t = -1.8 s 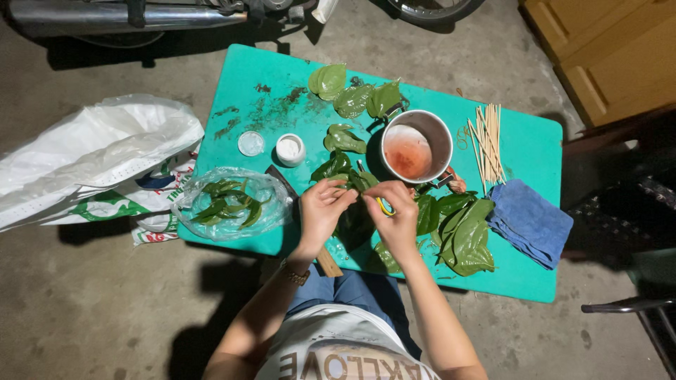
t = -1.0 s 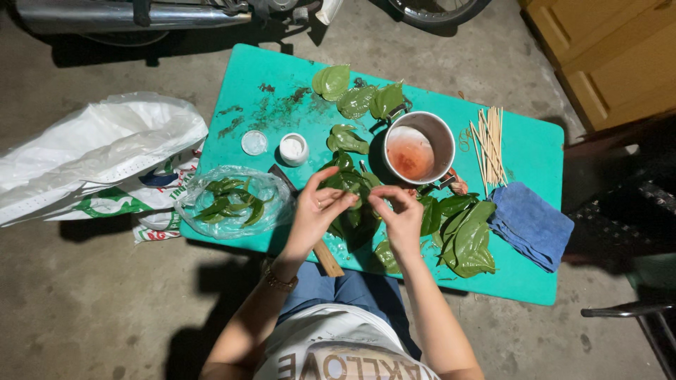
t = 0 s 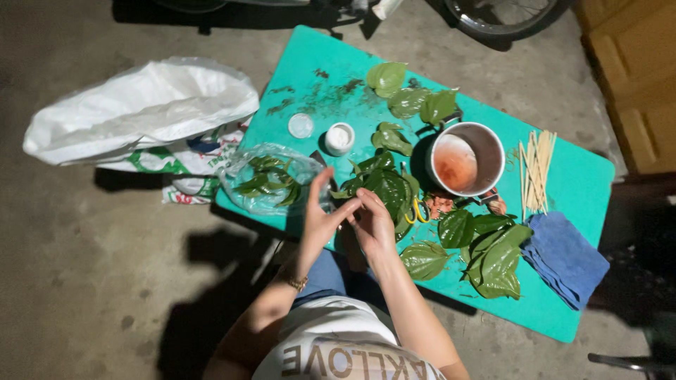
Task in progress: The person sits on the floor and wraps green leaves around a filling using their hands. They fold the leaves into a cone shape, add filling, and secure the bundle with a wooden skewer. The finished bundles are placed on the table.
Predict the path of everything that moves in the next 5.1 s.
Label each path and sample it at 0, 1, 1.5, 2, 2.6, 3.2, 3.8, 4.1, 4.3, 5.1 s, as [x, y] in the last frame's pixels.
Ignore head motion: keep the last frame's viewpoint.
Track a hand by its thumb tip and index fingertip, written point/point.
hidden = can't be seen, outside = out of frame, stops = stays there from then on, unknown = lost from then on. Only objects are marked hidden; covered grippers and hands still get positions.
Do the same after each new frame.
knife with wooden handle: [328, 185] [334, 202] [355, 201] [353, 222] [325, 212] [352, 229] [346, 210] [342, 207] [341, 206] [339, 213]
small trimmed green leaf: [346, 192] [264, 171] [239, 202] [246, 203] [243, 201] [291, 181] [295, 170] [292, 168] [290, 168] [287, 174]
left hand: [354, 204]/[334, 174] [275, 172]/[269, 163] [242, 206]/[240, 202] [257, 203]/[250, 198] [252, 201]/[248, 197] [294, 187]/[289, 183] [304, 175]/[287, 163] [302, 175]/[285, 163] [300, 175]/[281, 157] [302, 192]/[305, 183]
right hand: [364, 195]/[362, 191] [340, 243]/[348, 212] [377, 246]/[386, 215] [382, 262]/[383, 237] [347, 246]/[346, 224] [380, 267]/[377, 247] [368, 249]/[368, 228] [362, 245]/[363, 222] [361, 247]/[362, 219] [361, 246]/[365, 225]

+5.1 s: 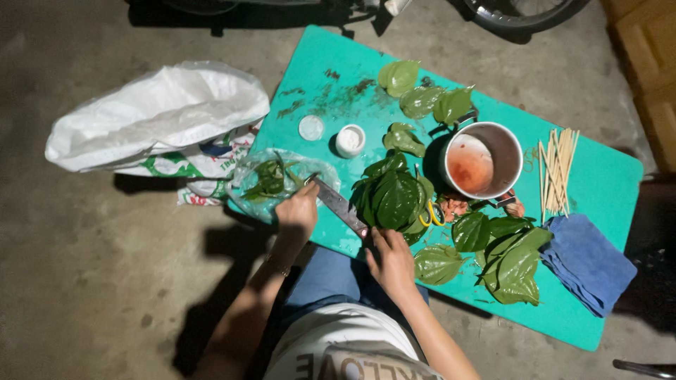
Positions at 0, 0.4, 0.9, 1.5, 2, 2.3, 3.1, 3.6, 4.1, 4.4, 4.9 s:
knife with wooden handle: [349, 216] [374, 232] stops
notched light green leaf: [404, 139] [404, 139] [404, 139] [404, 139] [404, 139] [421, 130] [448, 201] [426, 193] [429, 193] [425, 192] [435, 205]
large dark green leaf: [396, 198] [396, 198] [396, 198] [414, 202] [403, 199] stops
left hand: [311, 195]/[315, 187] [356, 201]/[356, 188] [407, 192]/[405, 187] [407, 184]/[404, 172] [396, 127]/[393, 123] [407, 128]/[402, 123] [428, 207]/[438, 188] [424, 201]/[425, 195] [424, 207]/[432, 195] [423, 208]/[428, 199] [426, 215]/[432, 201]
right hand: [371, 251]/[375, 230] [401, 210]/[419, 206] [425, 212]/[431, 210] [423, 213]/[431, 207] [440, 221]/[444, 217] [452, 223]/[453, 217] [458, 214]/[458, 205] [446, 223]/[452, 216] [442, 213]/[448, 213] [436, 215]/[443, 204] [445, 212]/[445, 207]

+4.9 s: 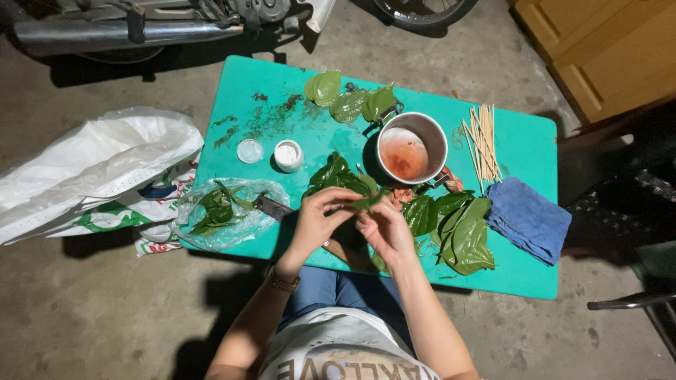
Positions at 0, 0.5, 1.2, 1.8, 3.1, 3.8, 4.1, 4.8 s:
knife with wooden handle: [322, 241] [322, 241] [322, 241] [322, 241] [280, 220] [296, 225] [304, 228] [293, 225]
notched light green leaf: [364, 198] [360, 197] [350, 196] [351, 200] [204, 207] [235, 194] stops
left hand: [355, 209]/[357, 195] [356, 213]/[359, 197] [351, 218]/[353, 197] [347, 209]/[346, 198] [241, 211]/[239, 207] [245, 196]/[243, 197] [248, 197]/[245, 199] [248, 202]/[249, 203]
right hand: [374, 203]/[373, 198] [369, 202]/[372, 198] [368, 201]/[369, 204] [367, 201]/[367, 203] [290, 242]/[292, 228] [330, 262]/[332, 238] [341, 261]/[342, 242] [333, 258]/[330, 240]

